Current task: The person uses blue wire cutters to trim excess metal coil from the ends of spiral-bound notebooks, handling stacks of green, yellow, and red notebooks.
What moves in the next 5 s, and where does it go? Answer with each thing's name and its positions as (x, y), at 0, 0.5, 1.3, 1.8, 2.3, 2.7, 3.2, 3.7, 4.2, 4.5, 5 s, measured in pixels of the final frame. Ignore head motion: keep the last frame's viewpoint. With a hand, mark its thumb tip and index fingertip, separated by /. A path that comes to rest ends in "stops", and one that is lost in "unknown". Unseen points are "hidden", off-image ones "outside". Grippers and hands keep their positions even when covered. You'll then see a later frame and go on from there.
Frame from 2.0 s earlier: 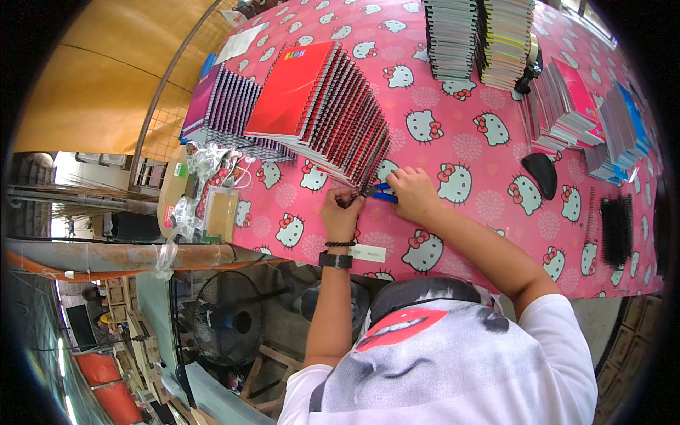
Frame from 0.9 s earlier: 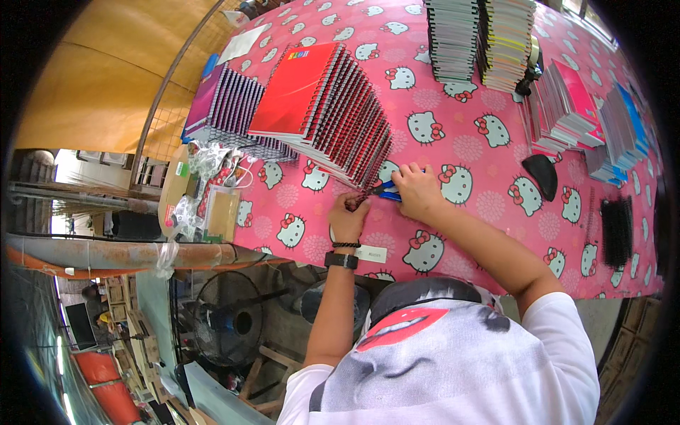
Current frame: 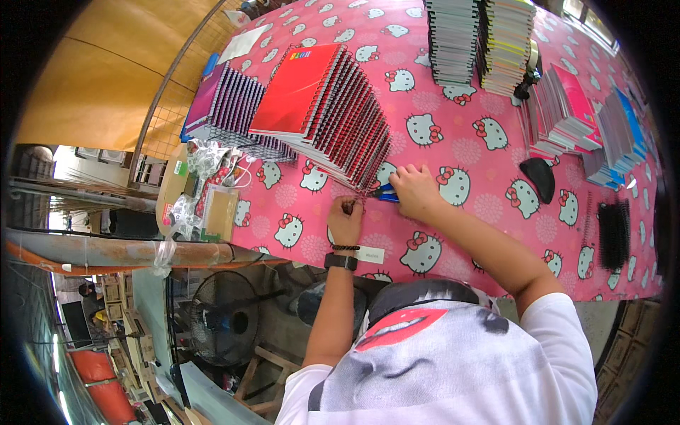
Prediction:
blue wire cutters: (387, 192) (384, 195) (439, 176) (448, 171) (371, 152) (348, 154) (352, 155) (349, 170) (355, 171) stops
left hand: (360, 201)/(354, 199) (368, 201)/(357, 196) (276, 318)/(272, 324) (265, 266)/(253, 261) (336, 116)/(279, 44) (330, 121)/(286, 51) (327, 118)/(290, 56) (327, 123)/(293, 55) (323, 121)/(291, 56) stops
right hand: (403, 198)/(399, 183) (400, 198)/(396, 186) (433, 193)/(430, 183) (446, 175)/(440, 162) (383, 183)/(369, 132) (360, 176)/(342, 133) (360, 182)/(346, 138) (361, 185)/(338, 165) (366, 184)/(343, 167) (364, 184)/(351, 148) (367, 191)/(352, 156)

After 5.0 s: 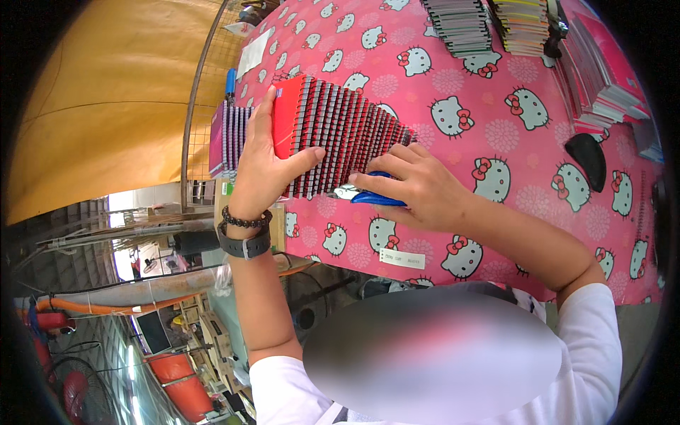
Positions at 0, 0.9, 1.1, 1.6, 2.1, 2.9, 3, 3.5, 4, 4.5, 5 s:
blue wire cutters: (370, 193) (372, 191) (373, 192) (380, 188) (385, 189) (387, 191) (389, 195) (405, 203) (392, 192) (392, 197) (449, 184)
left hand: (318, 153)/(271, 91) (318, 148)/(273, 87) (317, 148)/(272, 88) (317, 149)/(273, 89) (319, 150)/(274, 87) (321, 152)/(274, 90) (322, 154)/(274, 92) (327, 133)/(275, 80) (322, 133)/(278, 82) (330, 134)/(281, 83) (340, 126)/(282, 76)
right hand: (386, 213)/(360, 183) (379, 210)/(362, 183) (384, 208)/(364, 182) (393, 205)/(369, 181) (395, 202)/(370, 178) (397, 210)/(377, 183) (396, 211)/(379, 191) (414, 214)/(390, 188) (400, 207)/(375, 187) (396, 207)/(378, 195) (449, 172)/(434, 169)

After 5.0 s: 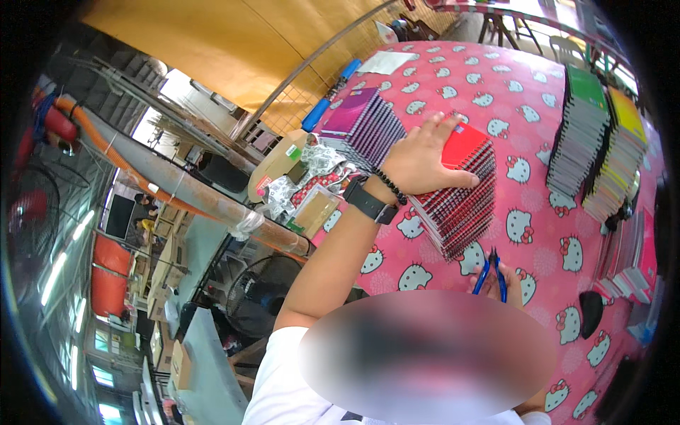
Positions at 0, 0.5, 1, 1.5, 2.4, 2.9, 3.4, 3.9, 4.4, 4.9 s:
blue wire cutters: (492, 273) (486, 272) (467, 273) (458, 258) (459, 254) (454, 253) (470, 264) (467, 258) (465, 266) (468, 259)
left hand: (473, 184)/(452, 114) (490, 170)/(482, 134) (481, 170)/(477, 135) (475, 166)/(475, 132) (473, 166)/(475, 132) (468, 169)/(472, 137) (485, 163)/(485, 129) stops
right hand: (499, 264)/(487, 255) (485, 281)/(485, 263) (462, 286)/(466, 257) (460, 271)/(455, 246) (456, 267)/(455, 241) (453, 263)/(449, 247) (464, 273)/(468, 249) (462, 264)/(463, 243) (465, 261)/(459, 254) (462, 264)/(461, 248)

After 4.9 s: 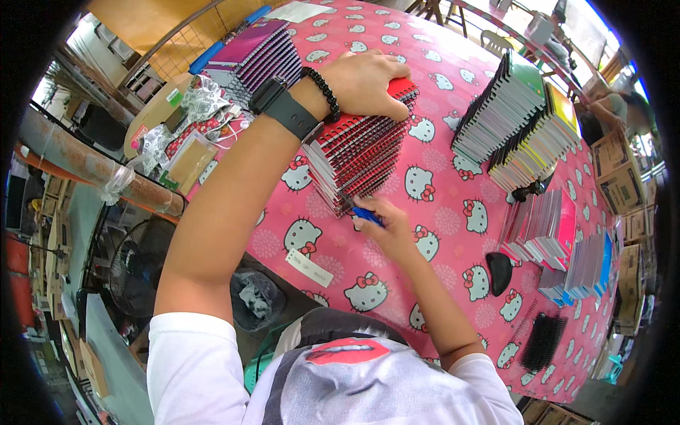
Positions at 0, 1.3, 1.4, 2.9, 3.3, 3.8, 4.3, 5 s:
blue wire cutters: (365, 215) (365, 219) (368, 220) (358, 224) (364, 226) (358, 232) (349, 222) (351, 224)
left hand: (397, 111)/(399, 78) (401, 113)/(404, 75) (401, 113)/(404, 75) (397, 113)/(401, 79) (394, 111)/(399, 75) (386, 102)/(397, 73) (387, 107)/(393, 84) (380, 100)/(392, 84)
right hand: (358, 220)/(357, 202) (361, 227)/(364, 202) (362, 226)/(365, 202) (351, 234)/(352, 211) (359, 234)/(362, 212) (354, 232)/(345, 222) (345, 234)/(346, 211) (347, 235)/(348, 213)

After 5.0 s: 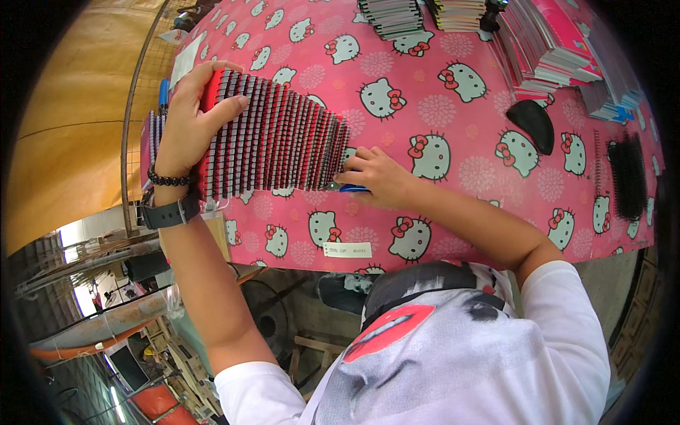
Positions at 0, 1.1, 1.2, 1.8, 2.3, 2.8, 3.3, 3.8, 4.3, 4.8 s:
blue wire cutters: (351, 187) (354, 192) (354, 191) (350, 183) (361, 184) (369, 180) (361, 185) (370, 178) (357, 190) (348, 179)
right hand: (356, 199)/(339, 181) (359, 204)/(344, 184) (359, 203)/(341, 185) (353, 194)/(346, 186) (365, 195)/(350, 177) (351, 179)/(356, 183) (365, 194)/(350, 177) (352, 184)/(352, 186) (362, 202)/(352, 183) (359, 187)/(356, 176)

